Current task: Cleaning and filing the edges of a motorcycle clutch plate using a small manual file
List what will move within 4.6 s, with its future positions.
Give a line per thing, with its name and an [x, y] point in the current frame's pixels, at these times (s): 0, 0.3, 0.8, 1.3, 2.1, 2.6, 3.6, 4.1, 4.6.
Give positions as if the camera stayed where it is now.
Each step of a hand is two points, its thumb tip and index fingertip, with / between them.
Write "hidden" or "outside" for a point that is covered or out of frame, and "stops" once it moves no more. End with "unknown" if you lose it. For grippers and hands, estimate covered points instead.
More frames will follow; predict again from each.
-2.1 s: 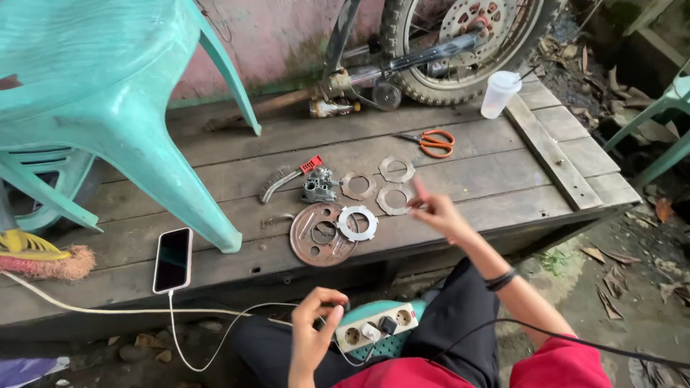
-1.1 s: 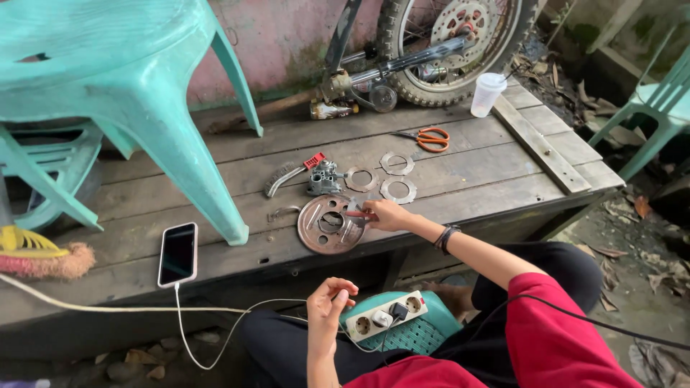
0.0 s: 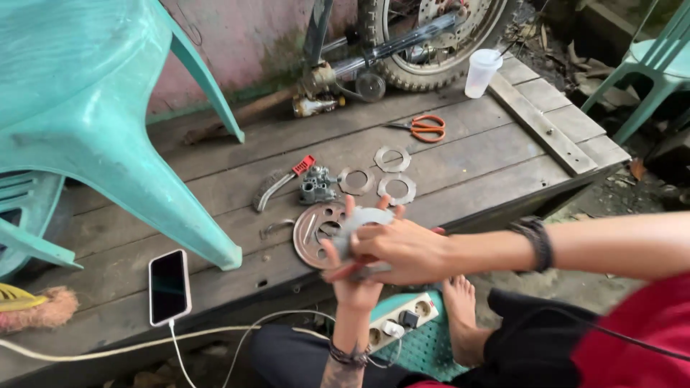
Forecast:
notched steel clutch plate: [361, 239] [359, 211] [397, 215] [418, 208] [420, 218] [416, 226] [409, 225] stops
small red-handled brass brush: [372, 257] [378, 201] [437, 166] [468, 166] [458, 177] [452, 189] [447, 193] [445, 202] [443, 204]
left hand: [311, 222]/[360, 196] [321, 214]/[345, 180] [371, 218]/[396, 191] [398, 215]/[420, 196] [412, 231]/[416, 209] [391, 237]/[409, 217] [387, 236]/[403, 213] [387, 230]/[414, 209] [385, 231]/[418, 209]
right hand: [366, 283]/[363, 262] [385, 204]/[347, 190] [430, 171]/[424, 169] [449, 190]/[448, 188] [433, 216]/[446, 197] [444, 198]/[443, 186] [435, 199]/[437, 195] [436, 208]/[432, 200] [439, 209]/[436, 203]

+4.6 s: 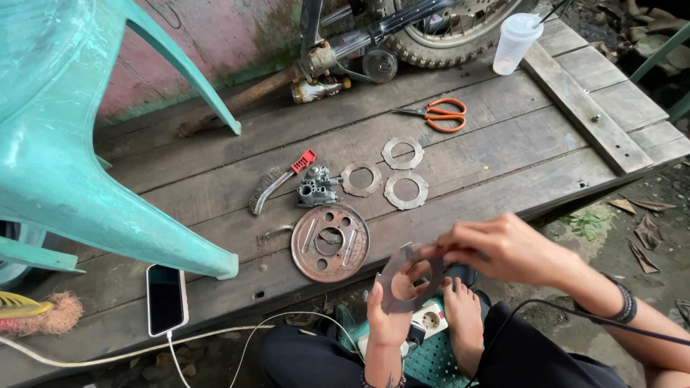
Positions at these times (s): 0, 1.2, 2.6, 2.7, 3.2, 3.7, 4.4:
notched steel clutch plate: [411, 278] [405, 269] [415, 280] [415, 281] [409, 277] [413, 279] [397, 266]
small red-handled brass brush: [453, 250] hidden [465, 251] [458, 257] [462, 236] [472, 252] [495, 216]
left hand: [380, 281]/[423, 248] [373, 269]/[420, 242] [388, 289]/[415, 254] [391, 291]/[421, 252] [386, 289]/[402, 254] [393, 289]/[417, 248] [376, 274]/[401, 233]
right hand: [447, 257]/[444, 247] [450, 296]/[451, 279] [458, 256]/[448, 243] [454, 267]/[444, 256] [454, 243]/[443, 232] [450, 269]/[435, 257] [495, 222]/[476, 187]

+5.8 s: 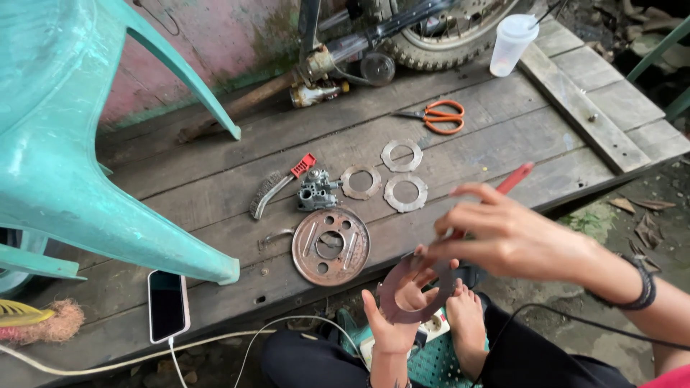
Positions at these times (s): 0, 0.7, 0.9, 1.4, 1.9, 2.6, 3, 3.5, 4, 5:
notched steel clutch plate: [416, 288] [416, 286] [420, 290] [415, 287] [413, 286] [415, 281] [435, 249] [444, 262] [466, 308] [455, 312]
small red-handled brass brush: [472, 218] [466, 226] [479, 213] [472, 220] [466, 229] [476, 199] [459, 39] [487, 231] [540, 282] [516, 238]
left hand: [365, 290]/[423, 250] [374, 284]/[422, 248] [379, 289]/[429, 250] [375, 286]/[419, 246] [372, 285]/[417, 246] [376, 277]/[419, 241] [402, 238]/[448, 231] [400, 254]/[447, 231] [413, 300]/[468, 272] [421, 321]/[458, 281]
right hand: [452, 244]/[426, 249] [450, 259]/[431, 266] [461, 241]/[431, 246] [455, 248]/[432, 251] [447, 254]/[425, 262] [468, 215]/[448, 192] [451, 44]/outside [476, 249]/[451, 239] [528, 299]/[508, 295] [479, 296]/[500, 261]

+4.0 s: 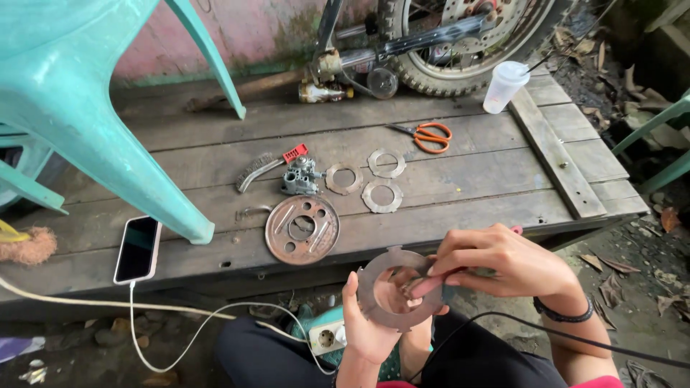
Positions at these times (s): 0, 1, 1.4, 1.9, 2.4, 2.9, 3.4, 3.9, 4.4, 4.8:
notched steel clutch plate: [400, 289] [388, 288] [385, 295] [386, 295] [383, 281] [383, 286] [386, 287] [384, 284] [389, 281] [399, 286]
small red-handled brass brush: [458, 267] [449, 229] [450, 232] [465, 219] [418, 253] [444, 233] [436, 237] [433, 235] [437, 248] [450, 221]
left hand: [355, 273]/[410, 260] [356, 288]/[398, 265] [346, 300]/[398, 282] [342, 304]/[394, 272] [378, 314]/[384, 247] [363, 321]/[400, 251] [363, 316]/[390, 258] [363, 311]/[390, 255] [370, 294]/[401, 250] [383, 289]/[415, 260]
right hand: [446, 280]/[432, 275] [408, 273]/[434, 248] [414, 272]/[434, 248] [450, 226]/[449, 209] [417, 263]/[404, 251] [435, 244]/[415, 248] [433, 259]/[404, 258] [432, 236]/[413, 234] [431, 256]/[411, 254] [438, 230]/[417, 226]

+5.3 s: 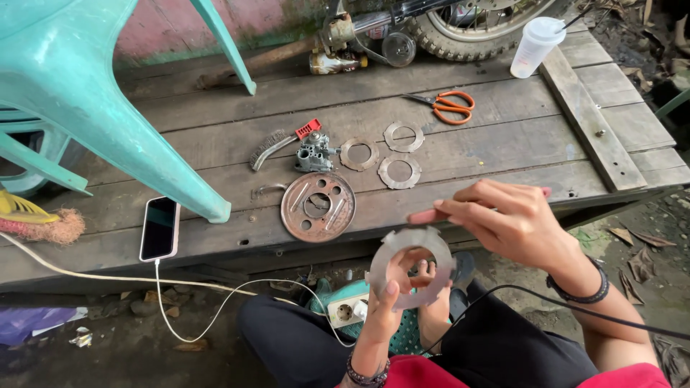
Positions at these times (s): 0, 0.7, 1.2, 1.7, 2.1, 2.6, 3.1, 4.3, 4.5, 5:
small red-handled brass brush: [472, 206] [476, 211] [495, 195] [492, 213] [501, 194] [478, 213] [475, 219] [495, 195] [470, 212] [490, 195]
left hand: [395, 280]/[422, 244] [369, 272]/[409, 234] [394, 287]/[416, 243] [414, 297]/[424, 247] [432, 299]/[420, 237] [421, 298]/[413, 239] [419, 297]/[413, 239] [415, 294]/[410, 236] [415, 291]/[415, 243] [413, 295]/[411, 236]
right hand: [455, 211]/[439, 205] [431, 250]/[441, 232] [443, 238]/[460, 212] [438, 259]/[451, 237] [453, 238]/[461, 204] [433, 261]/[436, 223] [429, 265]/[434, 231] [444, 241]/[454, 205] [430, 261]/[432, 225] [445, 243]/[452, 204]

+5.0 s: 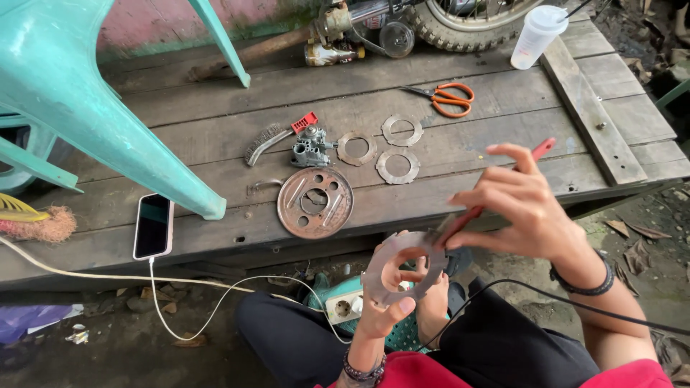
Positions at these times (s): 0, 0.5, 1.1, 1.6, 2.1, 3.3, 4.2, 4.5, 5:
notched steel clutch plate: [405, 268] [402, 269] [402, 270] [401, 270] [392, 262] [414, 244] [418, 249] [434, 266] [416, 268]
small red-handled brass brush: [492, 193] [477, 212] [481, 208] [488, 204] hidden [479, 157] [445, 204] [432, 220] [412, 238]
left hand: [412, 296]/[410, 235] [409, 293]/[413, 237] [407, 298]/[405, 236] [404, 293]/[414, 239] [393, 282]/[395, 231] [420, 264]/[419, 223] [398, 248]/[423, 220] [407, 255]/[446, 259] [395, 257]/[419, 289]
right hand: [445, 243]/[452, 203] [435, 260]/[437, 225] [438, 254]/[443, 217] [437, 259]/[441, 205] unknown

